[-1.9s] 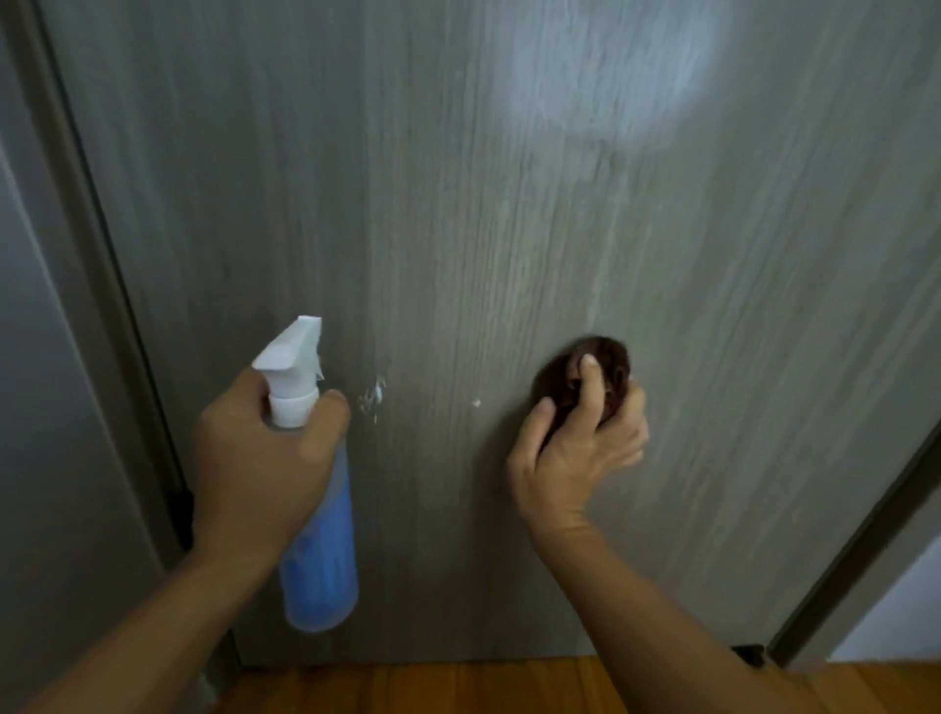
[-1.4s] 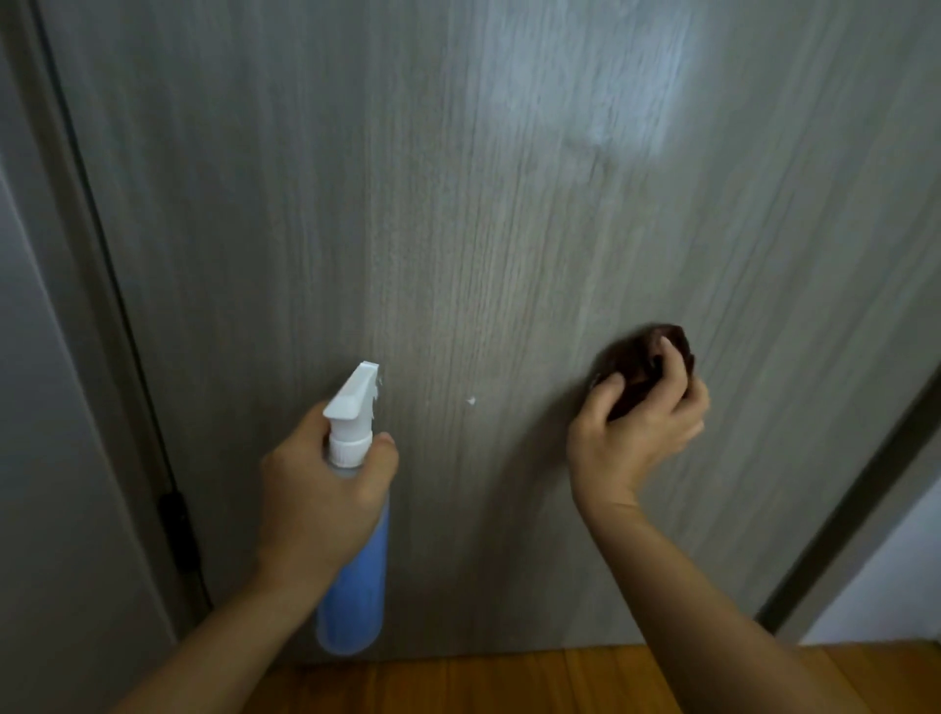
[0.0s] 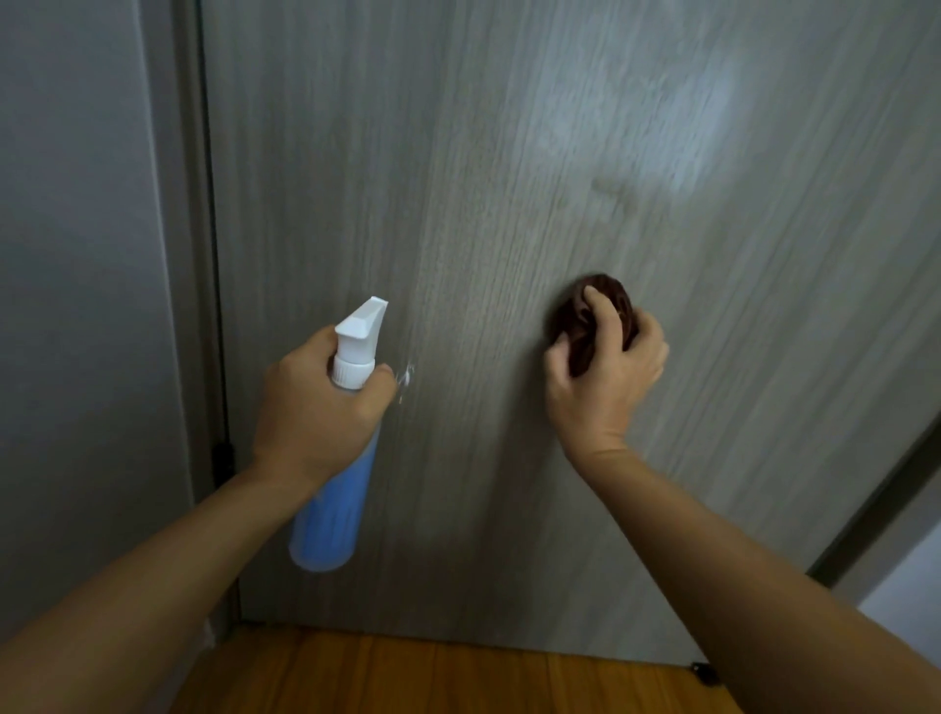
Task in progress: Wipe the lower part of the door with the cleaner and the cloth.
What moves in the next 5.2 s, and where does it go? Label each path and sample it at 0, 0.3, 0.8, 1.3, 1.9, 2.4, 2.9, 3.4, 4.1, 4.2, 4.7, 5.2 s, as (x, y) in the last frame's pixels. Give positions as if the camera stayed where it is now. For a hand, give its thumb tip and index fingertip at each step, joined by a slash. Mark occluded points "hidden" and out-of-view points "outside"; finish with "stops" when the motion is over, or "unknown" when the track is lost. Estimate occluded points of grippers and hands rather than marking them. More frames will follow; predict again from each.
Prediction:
blue spray bottle with white nozzle: (343, 449) (350, 498) (304, 498) (289, 517) (255, 550) (233, 574) (240, 577) (255, 568) (219, 597) (206, 609) (184, 629) (203, 605)
dark brown cloth: (593, 319) (485, 378) (463, 296) (454, 359) (467, 444) (409, 385) (436, 348) (422, 425) (384, 446) (358, 415) (323, 465) (329, 420)
left hand: (379, 369)/(360, 380) (395, 416)/(380, 417) (341, 426)/(330, 405) (333, 435)/(323, 423) (300, 462)/(288, 460) (277, 487)/(262, 476) (289, 490)/(278, 479) (302, 483)/(292, 471) (271, 506)/(259, 498) (258, 517)/(249, 506) (234, 530)/(221, 523) (247, 512)/(237, 506)
right hand: (562, 338)/(588, 292) (456, 396)/(457, 355) (439, 316)/(440, 271) (440, 380)/(423, 344) (454, 462)/(427, 455) (389, 406)/(363, 385) (409, 359)/(415, 316) (395, 451)/(385, 415) (358, 463)/(347, 427) (325, 411)/(330, 380) (303, 484)/(299, 444) (314, 429)/(322, 387)

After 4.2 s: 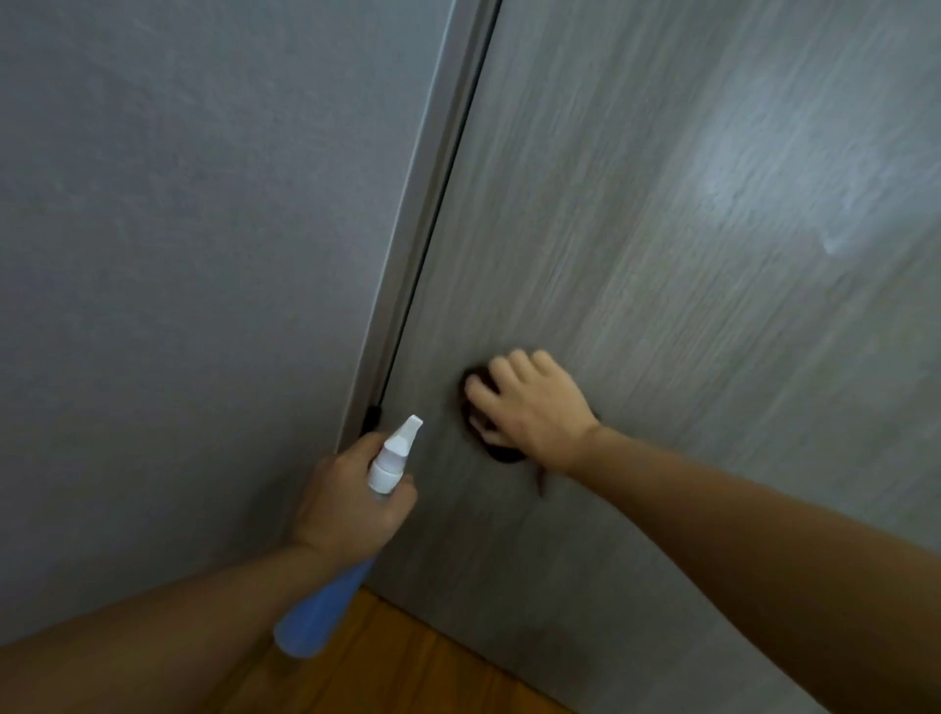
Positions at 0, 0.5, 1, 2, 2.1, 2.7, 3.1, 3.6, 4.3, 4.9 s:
blue spray bottle with white nozzle: (348, 542) (326, 552) (348, 537) (481, 582) (482, 584) (470, 574) (444, 570) (465, 567) (422, 574) (399, 589)
dark brown cloth: (503, 415) (455, 452) (476, 411) (704, 454) (720, 467) (670, 567) (595, 532) (614, 489) (619, 482) (540, 505)
left hand: (407, 477)/(397, 466) (383, 482)/(370, 472) (400, 469)/(388, 462) (537, 515)/(523, 507) (543, 533)/(524, 528) (508, 524)/(505, 518) (486, 521)/(470, 514) (509, 516)/(500, 512) (467, 517)/(450, 517) (448, 530)/(434, 526)
right hand: (475, 403)/(487, 376) (434, 463)/(439, 426) (461, 416)/(478, 380) (701, 444)/(739, 423) (727, 464)/(763, 447) (637, 550)/(694, 556) (571, 531)/(616, 513) (571, 489)/(617, 452) (595, 490)/(628, 454) (525, 507)/(542, 472)

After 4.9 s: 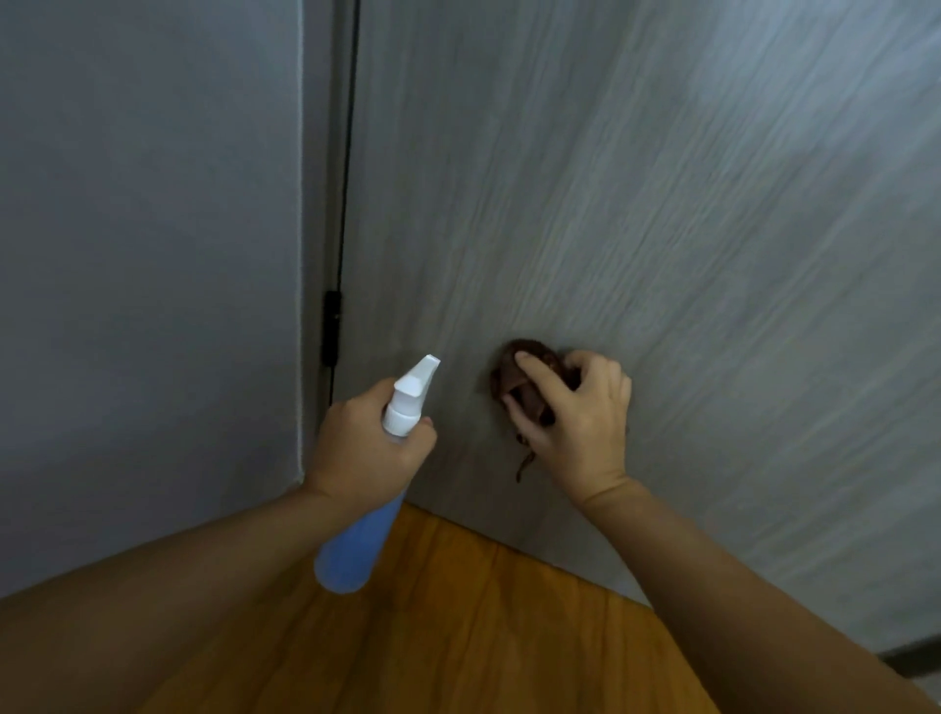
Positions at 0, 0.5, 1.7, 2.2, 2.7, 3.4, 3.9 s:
blue spray bottle with white nozzle: (376, 483) (343, 483) (342, 555) (323, 554) (341, 561) (350, 564) (350, 559)
dark brown cloth: (534, 386) (542, 344) (491, 458) (422, 445) (495, 503) (551, 496) (466, 453)
left hand: (425, 419)/(412, 416) (388, 417)/(371, 420) (399, 482)/(381, 491) (372, 490)/(356, 493) (394, 498)/(377, 502) (407, 502)/(392, 505) (405, 497)/(391, 501)
right hand: (517, 389)/(535, 348) (530, 348)/(524, 337) (521, 465)/(484, 453) (439, 473)/(400, 438) (524, 516)/(483, 509) (586, 518)/(539, 484) (476, 471)/(440, 424)

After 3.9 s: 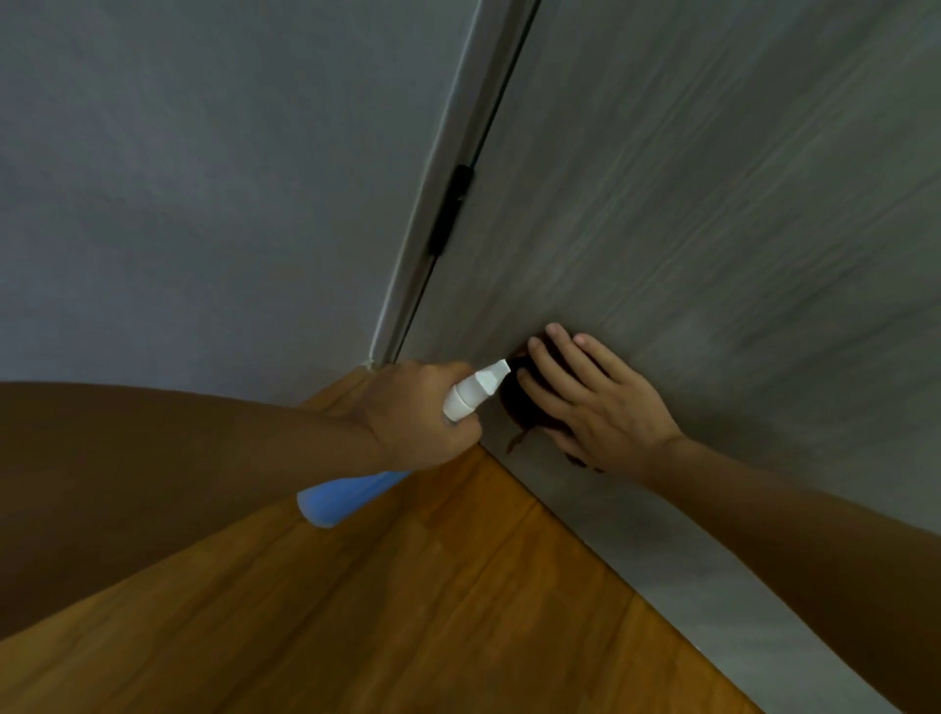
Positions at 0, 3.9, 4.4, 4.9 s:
blue spray bottle with white nozzle: (400, 449) (581, 542) (600, 551) (659, 605)
dark brown cloth: (544, 395) (783, 575) (787, 597) (792, 617)
left hand: (472, 412)/(459, 408) (654, 505)/(644, 495) (675, 525)/(663, 514) (750, 592)/(726, 566)
right hand: (547, 417)/(528, 355) (779, 547)/(780, 559) unknown

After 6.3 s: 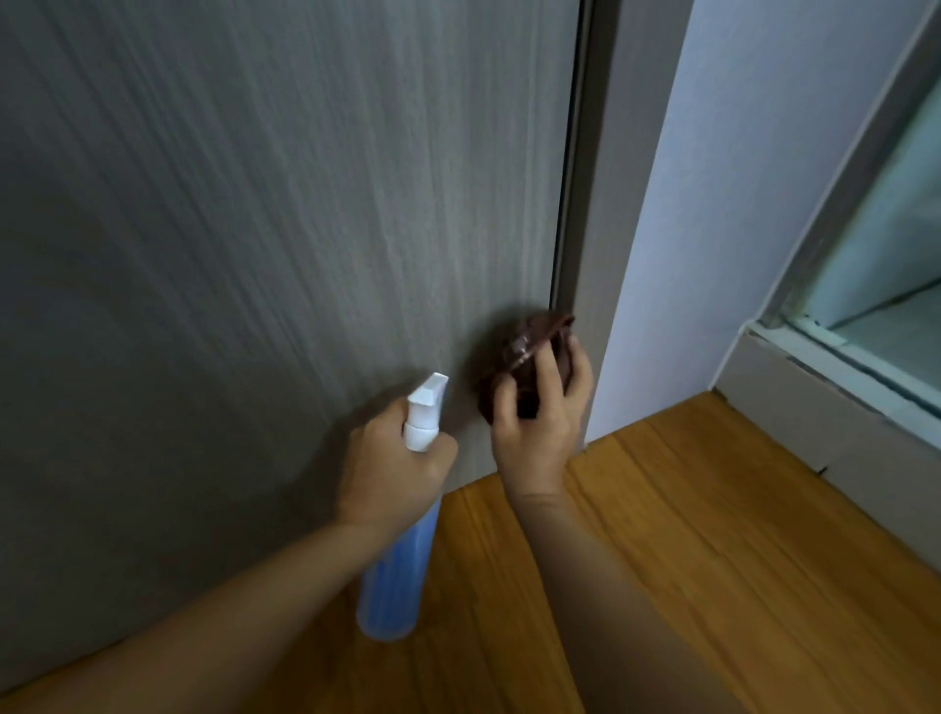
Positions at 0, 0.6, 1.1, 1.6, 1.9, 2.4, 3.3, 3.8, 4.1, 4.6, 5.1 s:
blue spray bottle with white nozzle: (406, 518) (323, 546) (256, 591) (144, 660) (42, 713) outside outside outside outside outside outside
dark brown cloth: (529, 365) (502, 420) (513, 379) (406, 445) (329, 478) (219, 523) (22, 593) outside outside outside outside
left hand: (444, 441)/(433, 438) (353, 464)/(344, 454) (287, 497)/(273, 489) (163, 549)/(141, 561) (70, 588)/(31, 602) outside outside outside outside outside outside
right hand: (508, 378)/(534, 337) (485, 421)/(515, 406) (489, 393)/(520, 372) (372, 471)/(402, 444) (288, 513)/(322, 475) (168, 554)/(225, 508) outside/(18, 574) outside outside outside outside

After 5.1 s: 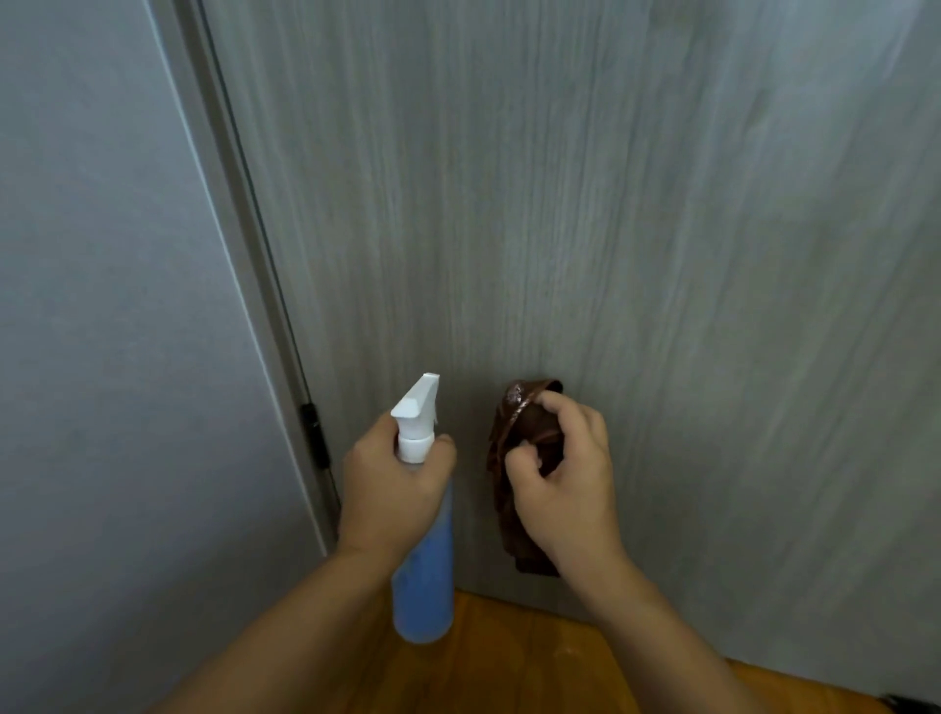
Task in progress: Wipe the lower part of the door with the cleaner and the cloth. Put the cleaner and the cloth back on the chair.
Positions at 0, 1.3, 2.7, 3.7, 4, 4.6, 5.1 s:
blue spray bottle with white nozzle: (422, 518) outside hidden hidden hidden hidden hidden
dark brown cloth: (526, 468) outside hidden hidden hidden hidden hidden
left hand: (443, 438)/(430, 447) outside unknown
right hand: (518, 444)/(532, 399) outside unknown

